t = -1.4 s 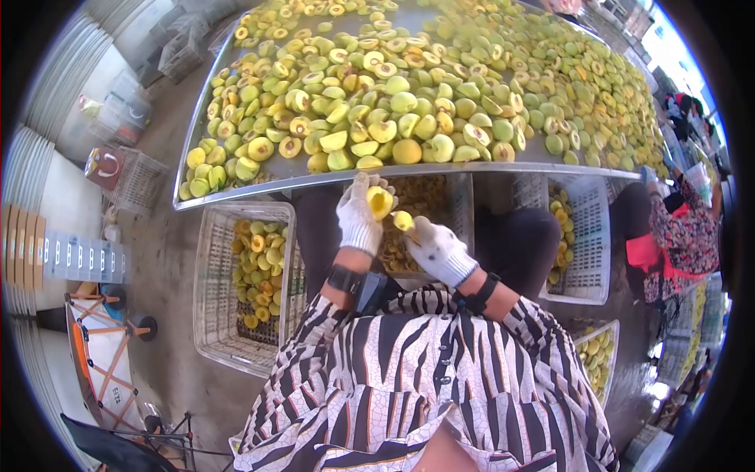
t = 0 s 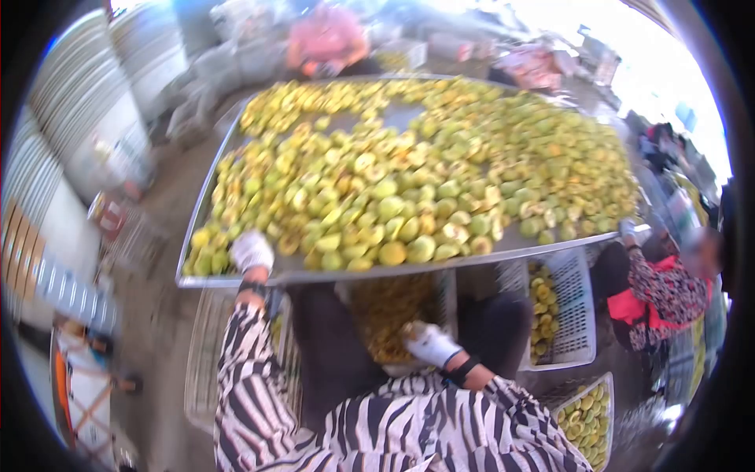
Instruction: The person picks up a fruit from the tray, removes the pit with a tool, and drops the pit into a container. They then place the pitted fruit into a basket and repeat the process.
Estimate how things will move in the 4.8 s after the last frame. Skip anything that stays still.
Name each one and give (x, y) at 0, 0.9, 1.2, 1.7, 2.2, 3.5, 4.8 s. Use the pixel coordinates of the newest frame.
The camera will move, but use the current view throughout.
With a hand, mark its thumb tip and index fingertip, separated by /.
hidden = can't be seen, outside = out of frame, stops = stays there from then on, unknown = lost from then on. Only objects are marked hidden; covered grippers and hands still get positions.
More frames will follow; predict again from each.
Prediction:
metal pitting tool: (408, 332) (438, 308) (441, 320) (426, 318) (401, 320) (384, 316) (399, 317)
yellow-green peach half: hidden (339, 265) (412, 300) (415, 313) (395, 306) (375, 299) hidden
left hand: (258, 241)/(257, 239) (319, 252)/(337, 244) (390, 275)/(407, 266) (397, 288)/(408, 279) (375, 277)/(389, 286) (354, 269)/(375, 280) (267, 283)/(253, 276)
right hand: (403, 340)/(408, 333) (429, 326)/(437, 313) (435, 338)/(443, 322) (421, 335)/(430, 323) (395, 338)/(397, 326) (377, 334)/(383, 328) (403, 324)/(406, 320)

